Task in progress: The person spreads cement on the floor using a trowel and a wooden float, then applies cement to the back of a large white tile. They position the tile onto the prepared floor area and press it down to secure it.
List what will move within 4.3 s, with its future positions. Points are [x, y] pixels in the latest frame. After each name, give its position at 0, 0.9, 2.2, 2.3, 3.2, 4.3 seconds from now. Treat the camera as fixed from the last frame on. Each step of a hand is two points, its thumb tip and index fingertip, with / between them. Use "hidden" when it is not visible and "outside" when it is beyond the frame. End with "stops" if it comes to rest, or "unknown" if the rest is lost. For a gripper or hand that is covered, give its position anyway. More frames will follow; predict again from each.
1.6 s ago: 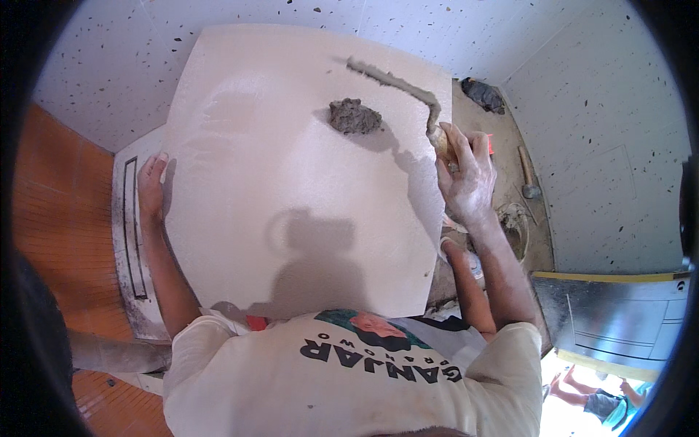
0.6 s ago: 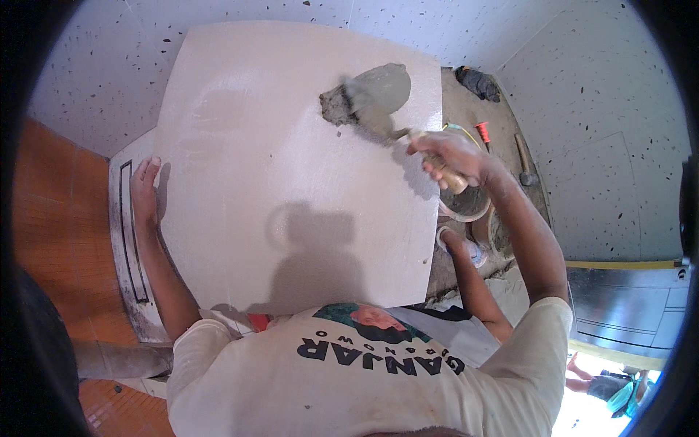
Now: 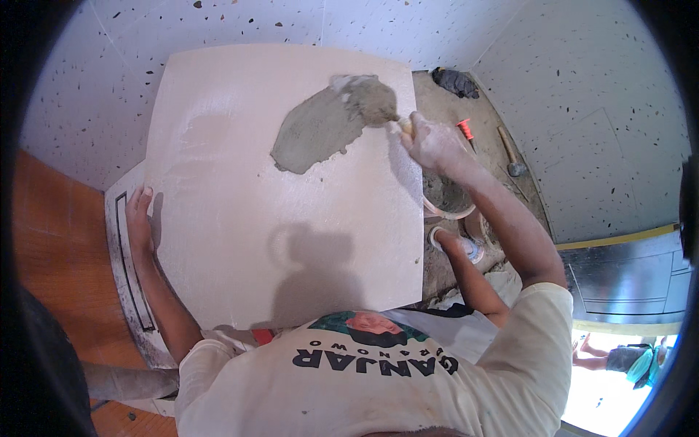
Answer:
large white square tile: [286, 180] [282, 181] [282, 175] [280, 176] [271, 177] [279, 173]
wooden-handled trowel: [384, 111] [339, 166] [398, 82] [414, 84] [369, 101] [399, 78]
right hand: [405, 131]/[419, 127] [374, 185]/[380, 162] [411, 94]/[418, 90] [425, 96]/[434, 94] [401, 119]/[409, 103] [414, 93]/[428, 88]

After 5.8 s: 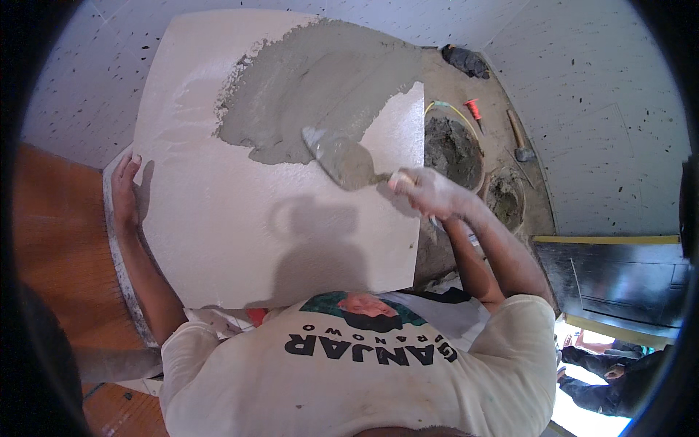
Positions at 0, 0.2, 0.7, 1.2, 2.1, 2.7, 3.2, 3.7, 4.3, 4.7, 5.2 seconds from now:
large white square tile: [277, 151] [281, 153] [289, 149] [289, 151] [283, 150] [257, 157] [250, 162] [251, 161] [246, 166] [245, 165] [246, 159]
wooden-handled trowel: [363, 173] [360, 219] [453, 159] [456, 168] [454, 160] [340, 55] [240, 75] [250, 19] [240, 163] [216, 75] outside
left hand: [139, 157]/[139, 147] [135, 157]/[137, 147] [133, 157]/[139, 145] [128, 163]/[134, 149] [126, 163]/[131, 151] [143, 145]/[147, 138] [145, 142]/[150, 140] [146, 138]/[152, 132] [142, 131]/[144, 130] stops
right hand: [397, 182]/[404, 191] [393, 234]/[400, 222] [468, 184]/[477, 182] [467, 168]/[467, 170] [463, 169]/[468, 186] [384, 120]/[392, 91] [291, 103]/[291, 76] [280, 19]/[291, 12] [273, 151]/[284, 148] [250, 74]/[260, 57] outside

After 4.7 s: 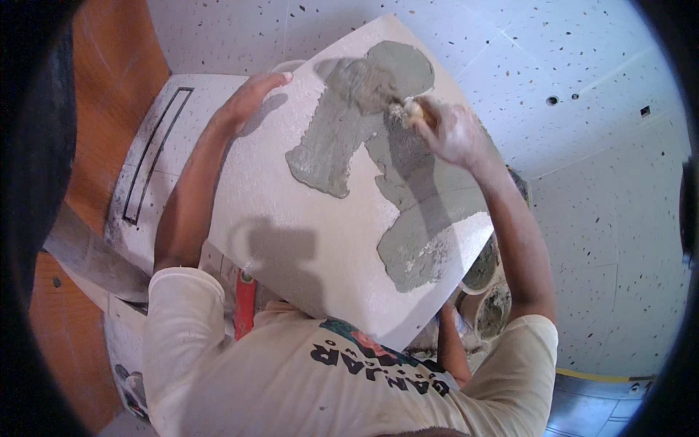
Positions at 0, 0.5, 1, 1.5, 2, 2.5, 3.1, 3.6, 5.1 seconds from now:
large white square tile: [349, 181] [353, 178] [360, 176] [364, 175] [351, 178] [345, 179] [342, 186] [341, 184] [367, 171]
wooden-handled trowel: [382, 96] [419, 43] [438, 77] [466, 118] [435, 147] [339, 233] [328, 155] [351, 93] [447, 135]
left hand: [295, 76]/[278, 81] [290, 78]/[277, 80] [284, 83]/[272, 79] [279, 81]/[268, 79] [278, 74]/[274, 78] [271, 66]/[278, 71] [267, 53]/[292, 80] [266, 55]/[292, 84] [257, 62]/[279, 83]
right hand: [414, 121]/[420, 111] [436, 54]/[442, 63] [455, 92]/[461, 98] [481, 135]/[483, 141] [457, 161]/[449, 177] [382, 254]/[383, 252] [372, 174]/[377, 155] [376, 105]/[391, 103] [459, 155]/[462, 161]

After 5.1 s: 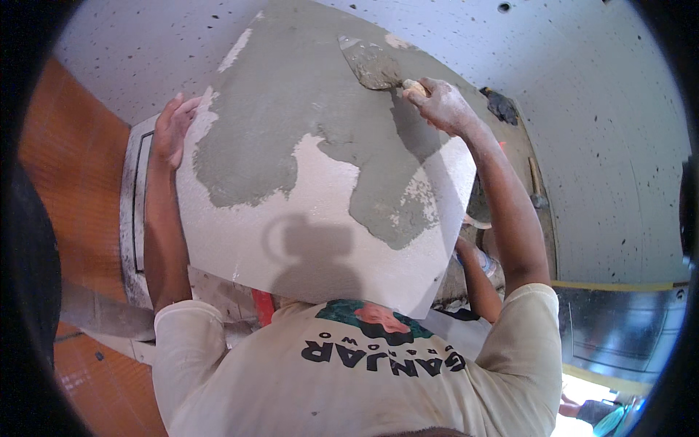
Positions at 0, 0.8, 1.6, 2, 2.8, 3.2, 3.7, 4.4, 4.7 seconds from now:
large white square tile: [324, 142] [323, 153] [315, 154] [317, 155] [317, 153] [317, 152] [317, 155] [324, 157] [323, 157]
wooden-handled trowel: [389, 76] [477, 178] [476, 208] [475, 208] [477, 194] [475, 204] [492, 194] [442, 204] [448, 206]
left hand: [179, 92]/[211, 98] [151, 122]/[169, 118] [148, 124]/[164, 122] [150, 123]/[167, 122] [149, 125]/[166, 124] [148, 122]/[163, 119] [153, 118]/[164, 116] [159, 121]/[169, 119] [158, 126]/[169, 123]
right hand: [407, 91]/[418, 96] [495, 213]/[492, 215] [484, 214]/[484, 212] [481, 213]/[486, 218] [487, 203]/[488, 204] [482, 200]/[485, 216] [501, 217]/[499, 218] [453, 224]/[462, 202] [458, 223]/[465, 206]

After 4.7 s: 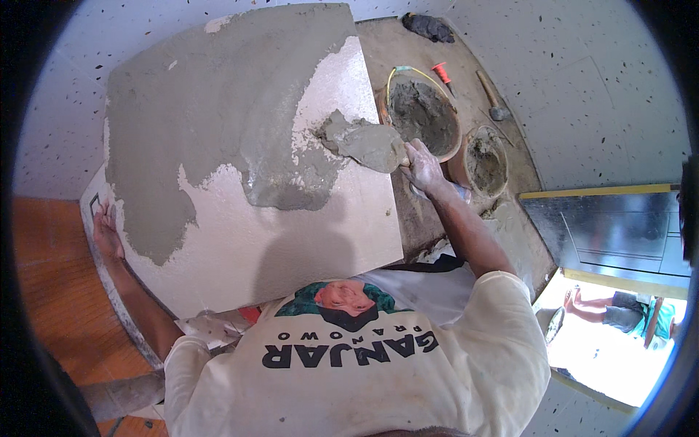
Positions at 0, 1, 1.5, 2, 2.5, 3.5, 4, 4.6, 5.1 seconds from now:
wooden-handled trowel: [388, 153] [443, 150] [391, 144] [426, 155] [409, 126] [384, 61] [393, 150] [399, 248] [405, 250]
right hand: [405, 167]/[406, 147] [458, 163]/[459, 149] [424, 159]/[417, 165] [455, 166]/[451, 176] [439, 141]/[441, 128] [422, 62]/[423, 70] [422, 136]/[426, 154] [440, 252]/[446, 241] [444, 267]/[451, 250]

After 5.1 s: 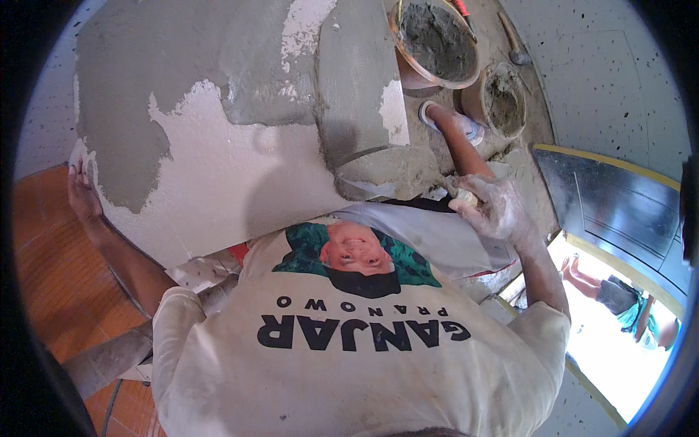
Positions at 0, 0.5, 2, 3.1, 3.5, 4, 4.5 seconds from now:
large white square tile: [233, 84] [233, 88] [230, 82] [240, 73] [249, 50] [264, 43] [267, 39]
wooden-handled trowel: [413, 181] [424, 170] [418, 88] [430, 113] [431, 132] [438, 128] [438, 138]
left hand: [71, 169]/[80, 156] [73, 178]/[83, 164] [77, 184]/[84, 169] [68, 108]/[83, 90] [115, 20]/[133, 11] outside outside
right hand: [457, 206]/[465, 187] [455, 207]/[463, 188] [448, 119]/[454, 119] [431, 112]/[417, 122] [433, 133]/[416, 137] [440, 127]/[426, 132] [438, 134]/[424, 141]

